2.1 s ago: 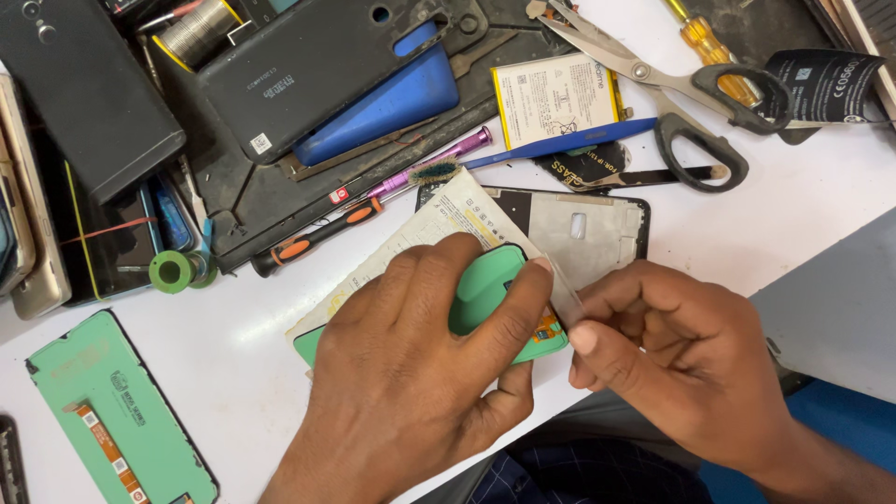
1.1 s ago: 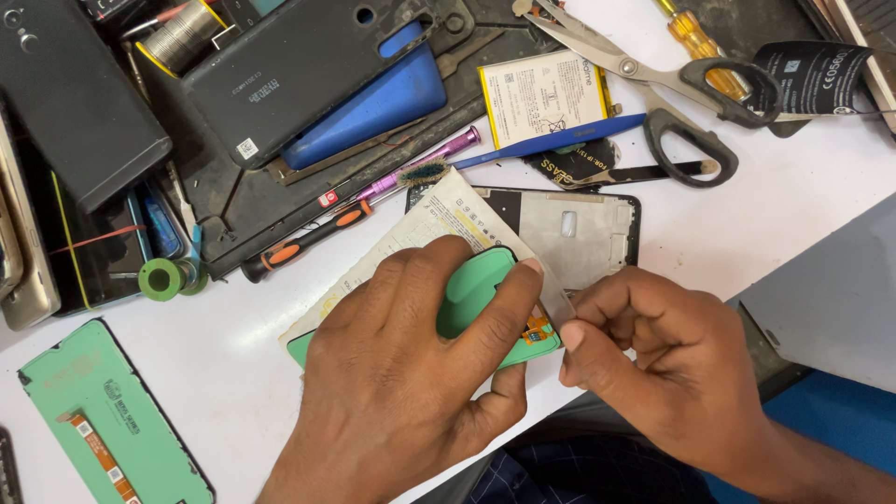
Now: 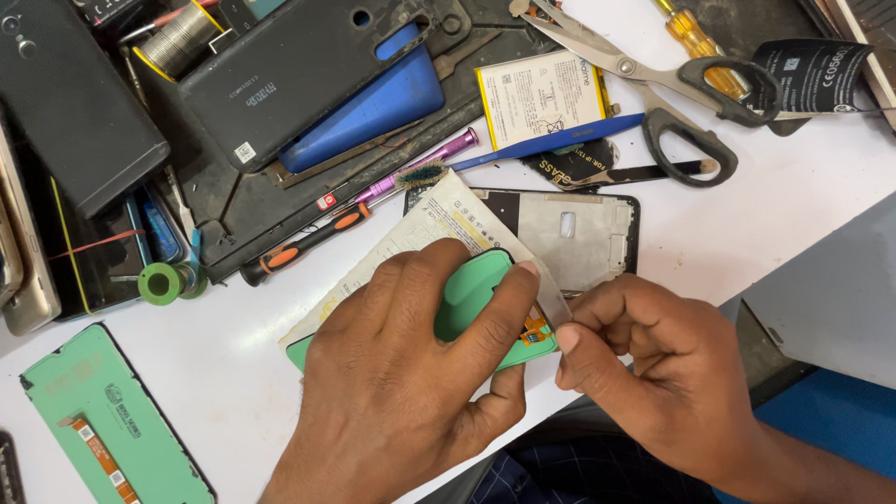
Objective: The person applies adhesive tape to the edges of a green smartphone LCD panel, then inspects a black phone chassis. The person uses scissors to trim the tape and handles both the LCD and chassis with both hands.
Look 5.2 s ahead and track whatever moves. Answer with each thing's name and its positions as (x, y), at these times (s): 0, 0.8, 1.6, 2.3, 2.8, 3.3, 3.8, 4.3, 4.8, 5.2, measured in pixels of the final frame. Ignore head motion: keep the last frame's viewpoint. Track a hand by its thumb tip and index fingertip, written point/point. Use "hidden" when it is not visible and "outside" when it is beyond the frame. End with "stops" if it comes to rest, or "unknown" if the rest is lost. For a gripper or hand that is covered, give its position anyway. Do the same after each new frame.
strip of clear adhesive tape: (550, 297) (548, 294) (539, 291) (537, 288) hidden hidden hidden (556, 320) (541, 314) (538, 312)
left hand: (508, 363)/(528, 275) (508, 361)/(530, 279) (508, 369)/(495, 262) (502, 368)/(488, 266) (510, 357)/(541, 280) (505, 358)/(543, 274) (510, 354)/(525, 286) (515, 384)/(527, 283) (510, 382)/(525, 270) (514, 380)/(506, 248)
right hand: (568, 345)/(563, 339) (567, 323)/(554, 305) (558, 316)/(550, 317) (555, 319)/(551, 319) (553, 323)/(547, 317) (546, 327)/(544, 321) (550, 340)/(542, 323) (578, 303)/(541, 316) (565, 332)/(545, 329) (563, 352)/(544, 330)

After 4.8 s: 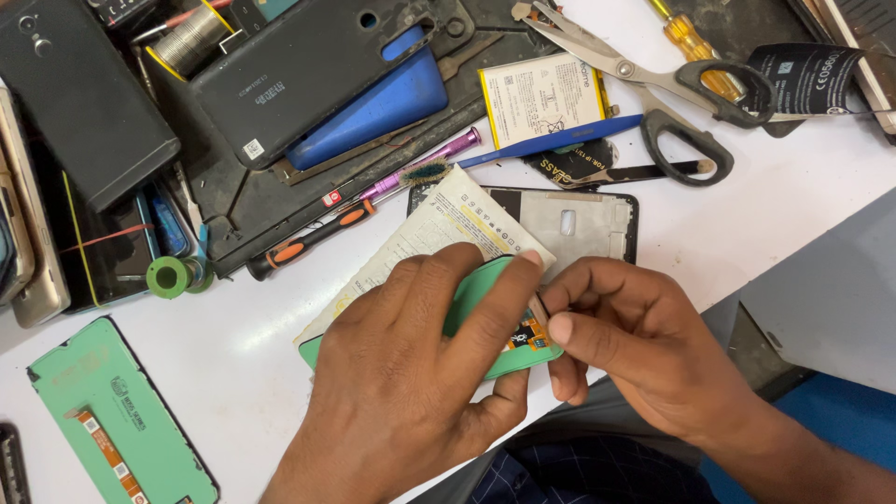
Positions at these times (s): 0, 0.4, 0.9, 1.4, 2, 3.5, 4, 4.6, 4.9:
green LCD panel with orange flex cable: (431, 336) (431, 334) (434, 328) (424, 325) (403, 329) (402, 332) (403, 332) stops
strip of clear adhesive tape: (542, 307) (539, 306) hidden hidden (515, 278) (526, 282) (527, 282) (518, 285) (524, 302)
left hand: (512, 372)/(527, 260) (516, 369)/(509, 237) (520, 367)/(497, 235) (504, 361)/(475, 223) (487, 352)/(458, 223) (483, 357)/(462, 231) (486, 361)/(459, 230) (489, 354)/(466, 233) (491, 361)/(504, 270)
right hand: (565, 325)/(545, 322) (563, 344)/(544, 324) (548, 376)/(562, 314) (569, 368)/(554, 309) (540, 321)/(536, 307) (548, 311)/(541, 315) (551, 309)/(538, 317) (541, 330)/(534, 312) (529, 335)/(525, 313)

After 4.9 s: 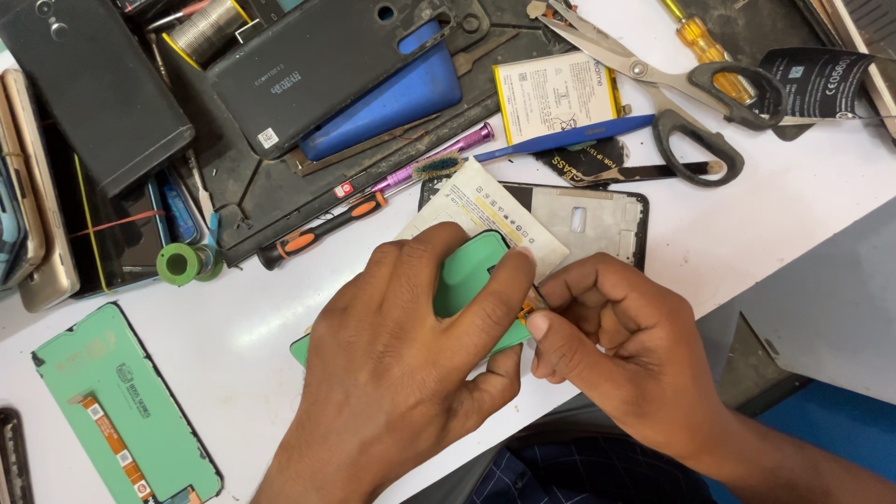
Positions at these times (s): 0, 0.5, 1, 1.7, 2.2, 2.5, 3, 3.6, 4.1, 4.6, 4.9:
green LCD panel with orange flex cable: (423, 321) (424, 321) (421, 324) (423, 325) (423, 320) (418, 316) (428, 324) (473, 141) (411, 187) (374, 171) (364, 168)
left hand: (505, 352)/(522, 260) (508, 350)/(509, 277) (502, 347)/(485, 258) (505, 354)/(494, 257) (508, 352)/(485, 255) (512, 345)/(478, 251) (511, 374)/(533, 244) (459, 306)/(393, 244) (410, 257)/(430, 251) (407, 265)/(425, 247) (409, 265)/(425, 255)
right hand: (541, 328)/(537, 307) (560, 311)/(536, 300) (519, 308)/(522, 299) (515, 289)/(526, 300) (515, 316)/(521, 297) (531, 313)/(518, 293) (534, 297)/(517, 292) (572, 232)/(550, 205) (528, 282)/(491, 257) (516, 299)/(489, 287) (512, 298)/(484, 283)

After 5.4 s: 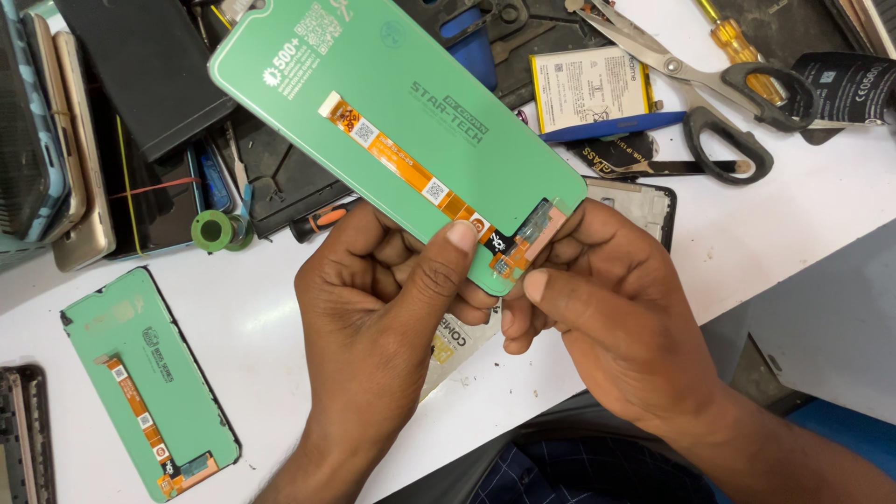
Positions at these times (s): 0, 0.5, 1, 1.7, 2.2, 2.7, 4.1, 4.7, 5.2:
green LCD panel with orange flex cable: (403, 129) (398, 129) (397, 131) (419, 137) (458, 166) (500, 180) (487, 169) (489, 134) (511, 113)
left hand: (461, 232)/(464, 224) (458, 231)/(462, 227) (455, 231)/(460, 227) (450, 225)/(461, 213) (445, 238)/(472, 225) (402, 212)/(424, 214) (451, 280)/(426, 206) (466, 282)/(417, 174) (432, 269)/(390, 171)
right hand: (542, 277)/(517, 240) (533, 277)/(514, 236) (524, 284)/(508, 232) (530, 294)/(507, 234) (614, 228)/(532, 224) (544, 178)/(506, 203) (525, 166)/(501, 197) (529, 167)/(488, 151) (527, 167)/(497, 141)

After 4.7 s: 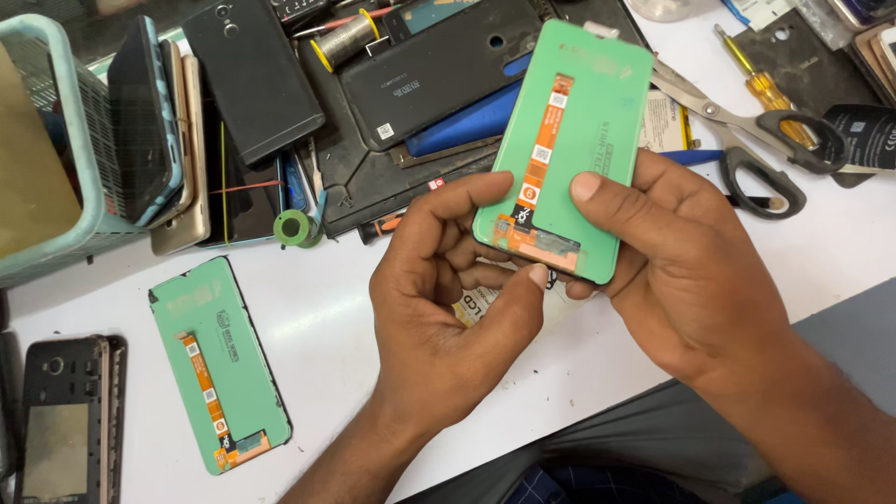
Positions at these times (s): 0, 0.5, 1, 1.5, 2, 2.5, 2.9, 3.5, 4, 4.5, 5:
green LCD panel with orange flex cable: (566, 151) (586, 135) (594, 132) (594, 130) (590, 143) (579, 187) (570, 211) (554, 218) (537, 230) (534, 229) (533, 219)
left hand: (537, 273)/(502, 180) (508, 261)/(479, 178) (490, 251)/(482, 183) (470, 240)/(480, 182) (504, 247)/(529, 232) (507, 254)/(523, 246) (501, 250)/(513, 249) (487, 245)/(482, 226) (407, 205)/(432, 213) (477, 215)/(477, 189) (513, 237)/(522, 218)
right hand: (597, 180)/(557, 167) (597, 179)/(568, 159) (602, 182)/(574, 163) (604, 180)/(574, 159) (619, 210)/(566, 183) (608, 256)/(563, 219) (592, 276)/(550, 232) (573, 285)/(539, 243) (575, 293)/(541, 250) (577, 297)/(538, 250) (577, 287)/(546, 251)

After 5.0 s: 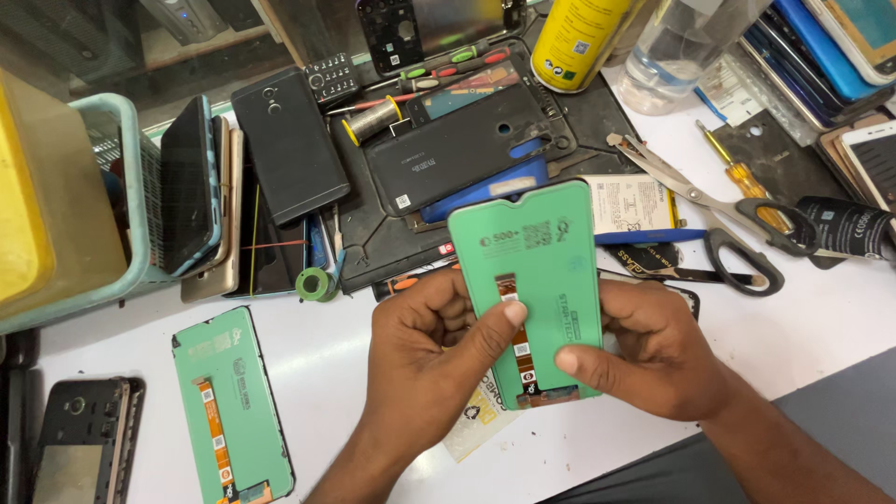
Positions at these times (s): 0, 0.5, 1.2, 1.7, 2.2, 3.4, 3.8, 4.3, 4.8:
green LCD panel with orange flex cable: (532, 294) (518, 282) (491, 277) (496, 281) (488, 279) (498, 284) (507, 289) (494, 278) (482, 264)
left hand: (514, 312)/(522, 293) (484, 281)/(499, 272) (454, 260)/(472, 255) (457, 266)/(478, 259) (445, 267)/(465, 258) (455, 267)/(476, 265) (461, 272)/(482, 272) (450, 267)/(468, 253) (447, 268)/(457, 244)
right hand: (571, 356)/(544, 321) (631, 324)/(591, 331) (603, 322)/(588, 341) (613, 323)/(576, 334) (540, 357)/(534, 300) (541, 407)/(525, 340) (558, 405)/(532, 363) (574, 369)/(538, 368) (619, 318)/(546, 355)

